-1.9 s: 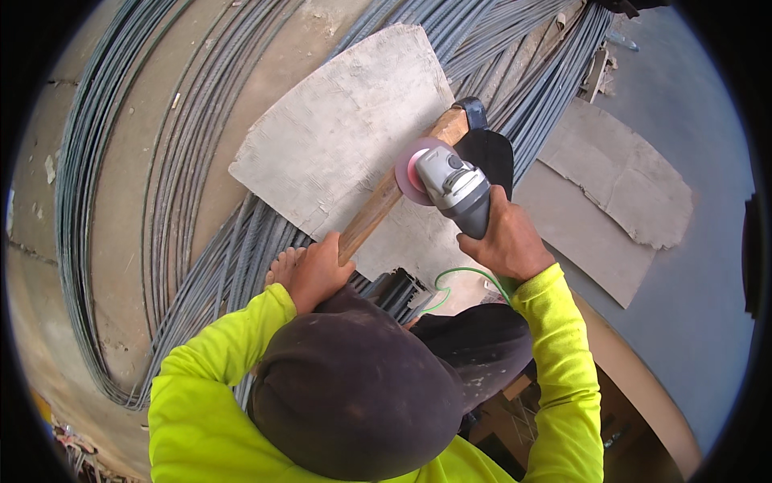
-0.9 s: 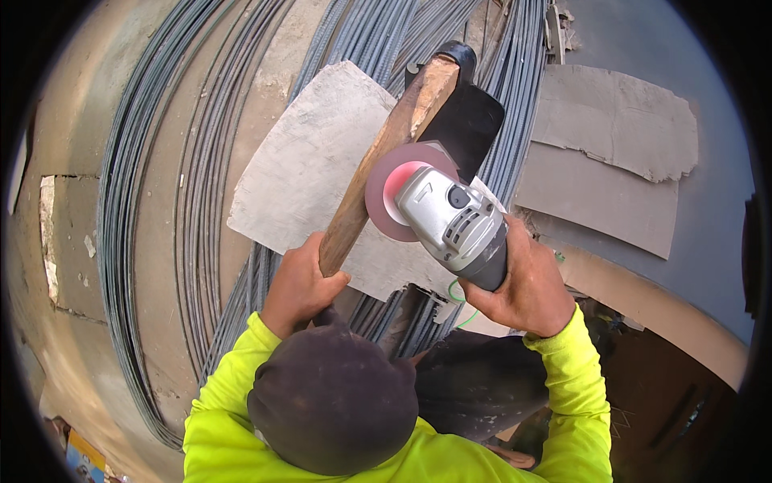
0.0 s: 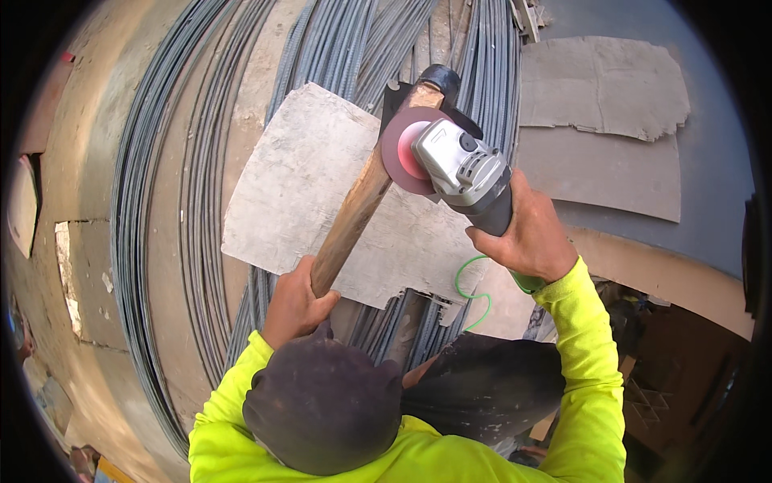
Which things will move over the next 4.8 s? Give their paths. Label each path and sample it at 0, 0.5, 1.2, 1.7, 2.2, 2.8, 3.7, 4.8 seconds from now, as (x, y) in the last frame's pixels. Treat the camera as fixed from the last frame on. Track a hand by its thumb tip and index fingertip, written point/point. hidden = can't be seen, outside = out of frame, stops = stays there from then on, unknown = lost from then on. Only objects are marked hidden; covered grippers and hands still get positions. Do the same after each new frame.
hoe with wooden handle: (353, 215) (346, 212) (340, 209) (343, 214) (340, 216) (337, 232) (346, 220) (353, 230)
green and grey angle grinder: (480, 193) (468, 186) (450, 186) (455, 191) (451, 205) (442, 228) (475, 204) (477, 215)
right hand: (480, 227)/(501, 186) (453, 218)/(478, 174) (431, 215)/(454, 170) (434, 225)/(455, 178) (432, 236)/(455, 189) (440, 262)/(456, 205) (488, 239)/(494, 182) (489, 247)/(498, 196)

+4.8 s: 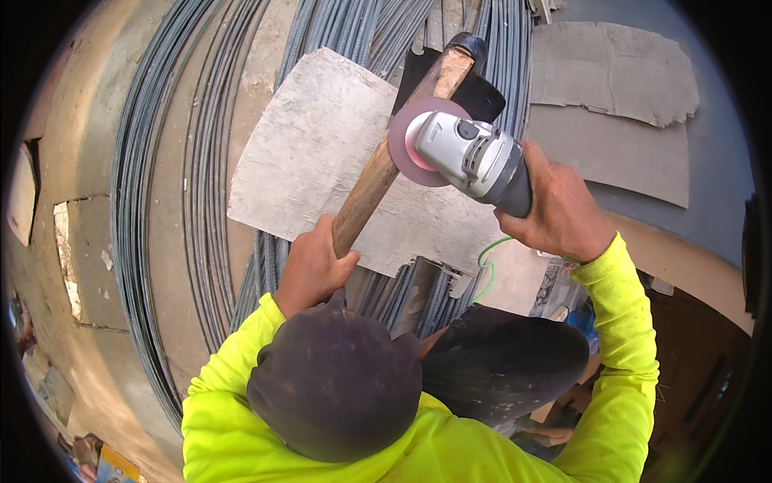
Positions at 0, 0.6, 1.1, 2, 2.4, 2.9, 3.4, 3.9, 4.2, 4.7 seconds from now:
hoe with wooden handle: (368, 191) (321, 137) (330, 30) (325, 109) (323, 122) (327, 192) (343, 124) stops
green and grey angle grinder: (498, 175) (554, 176) (616, 221) (563, 219) (505, 203) (410, 209) (406, 198) (391, 171) (382, 180) (376, 187)
left hand: (353, 252)/(338, 225) (323, 217)/(313, 199) (346, 15)/(342, 19) (198, 107)/(191, 117) (205, 113)/(217, 124) (228, 215)/(239, 215) (278, 180)/(285, 185) (273, 178)/(286, 193) (265, 173)/(287, 192) (260, 169)/(284, 189)
right hand: (510, 208)/(518, 157) (536, 201)/(559, 146) (593, 245)/(611, 210) (540, 242)/(558, 204) (488, 227)/(506, 181) (404, 235)/(421, 191) (405, 229)/(419, 189) (393, 200)/(406, 165) (390, 208)/(396, 170) (384, 213)/(389, 172)

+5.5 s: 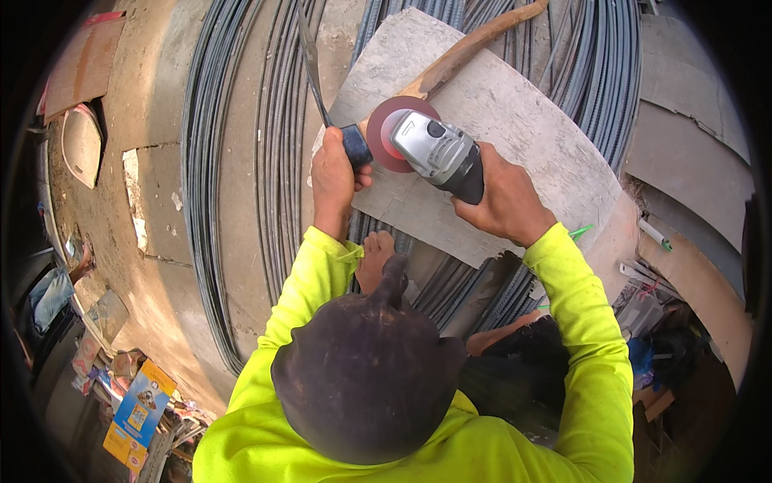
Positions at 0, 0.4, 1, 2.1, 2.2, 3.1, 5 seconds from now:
hoe with wooden handle: (426, 83) (427, 80) (423, 65) (424, 66) (427, 65) (441, 73) (447, 87)
green and grey angle grinder: (456, 167) (462, 164) (449, 146) (450, 137) (462, 130) (494, 123) (466, 157)
left hand: (330, 127)/(361, 150) (327, 124)/(359, 148) (313, 106)/(342, 131) (308, 108)/(341, 134) (312, 111)/(344, 136) (337, 136)/(356, 154) (384, 172)/(362, 166)
right hand: (462, 196)/(474, 148) (466, 190)/(484, 147) (453, 174)/(464, 126) (459, 166)/(463, 119) (470, 162)/(478, 115) (494, 161)/(512, 127) (483, 190)/(494, 154)

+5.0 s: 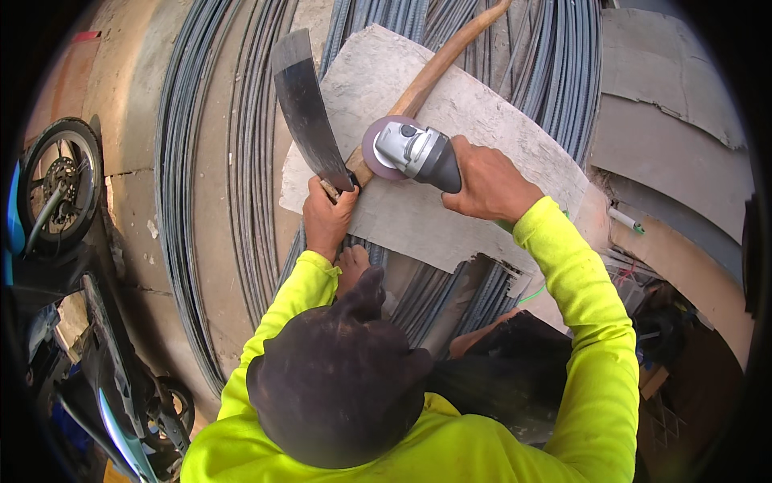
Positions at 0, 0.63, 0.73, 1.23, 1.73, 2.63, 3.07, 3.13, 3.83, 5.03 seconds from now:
hoe with wooden handle: (413, 97) (412, 108) (423, 101) (445, 89) (435, 107) (426, 120) (427, 120) (426, 119) (386, 103) (312, 112)
green and grey angle grinder: (434, 162) (463, 133) (486, 112) (472, 126) (454, 146) (508, 102) (503, 119) (509, 111) (480, 107) (444, 86)
left hand: (356, 184)/(334, 180) (353, 186)/(321, 168) (355, 189)/(323, 169) (335, 198)/(312, 172) (342, 210)/(325, 184) (326, 187)/(350, 208) (345, 193)/(354, 198) (348, 195)/(354, 196) (297, 188)/(298, 183) (185, 184)/(185, 181)
right hand: (454, 192)/(462, 157) (472, 169)/(484, 138) (486, 151)/(502, 124) (480, 164)/(494, 135) (478, 177)/(484, 144) (516, 135)/(527, 111) (504, 153)/(520, 128) (511, 148)/(528, 124) (481, 144)/(498, 121) (450, 120)/(474, 101)

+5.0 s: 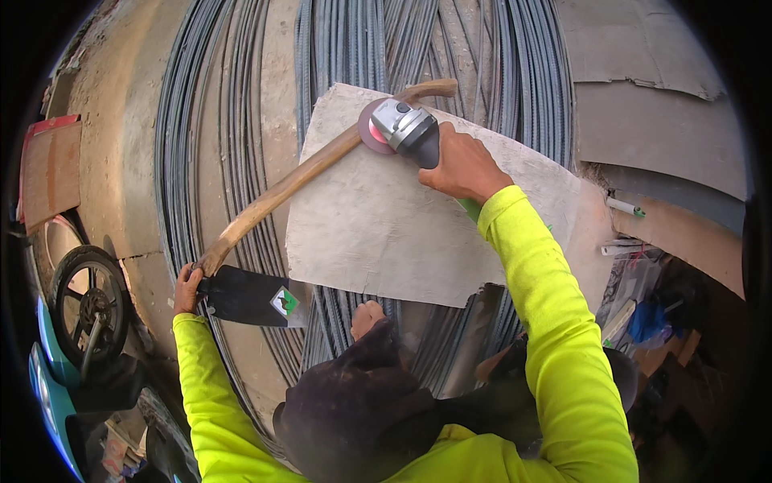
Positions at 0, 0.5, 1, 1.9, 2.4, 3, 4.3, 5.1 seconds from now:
hoe with wooden handle: (302, 176) (306, 182) (301, 178) (287, 146) (309, 182) (332, 202) (347, 244) (349, 240)
green and grey angle grinder: (417, 136) (415, 140) (418, 150) (416, 139) (419, 155) (439, 145) (443, 201) (452, 166)
left hand: (199, 269)/(197, 263) (229, 273)/(219, 257) (213, 276)/(201, 252) (184, 223)/(185, 205) (225, 291)/(216, 262) (280, 326)/(272, 299) (317, 363)/(302, 352) (305, 362)/(293, 350)
right hand: (430, 171)/(449, 143) (432, 175)/(449, 144) (431, 184)/(447, 154) (424, 172)/(446, 147) (430, 187)/(447, 157) (447, 180)/(457, 149) (464, 218)/(467, 185) (467, 192)/(475, 158)

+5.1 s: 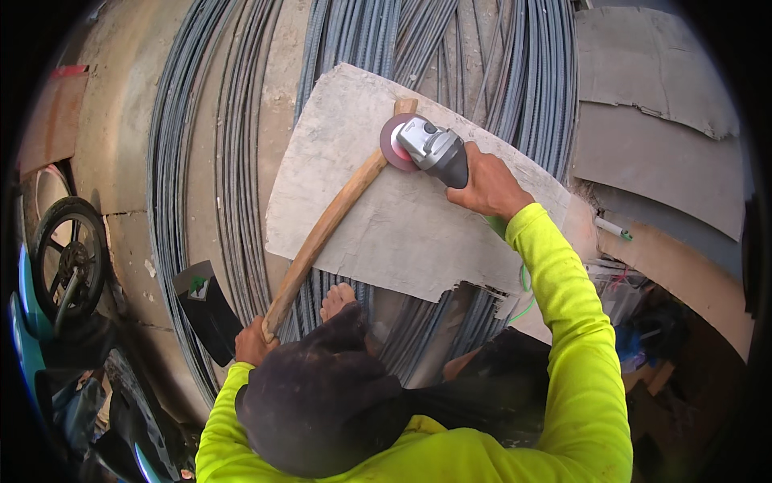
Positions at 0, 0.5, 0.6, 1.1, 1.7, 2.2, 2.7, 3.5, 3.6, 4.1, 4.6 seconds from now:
hoe with wooden handle: (332, 219) (328, 230) (328, 229) (326, 224) (321, 230) (318, 225) (321, 207) (334, 219) (336, 220) (340, 224) (338, 210)
green and grey angle grinder: (445, 157) (432, 199) (448, 163) (461, 154) (440, 174) (427, 187) (453, 150) (479, 148) (481, 148) (473, 143) (465, 160)
right hand: (457, 184)/(469, 153) (451, 219)/(457, 185) (461, 195)/(472, 164) (462, 192)/(477, 161) (447, 211)/(461, 180) (438, 216)/(452, 184) (439, 165)/(450, 155) (478, 146)/(468, 150) (478, 145)/(469, 149) (467, 142)/(462, 148) (455, 159)/(454, 162)

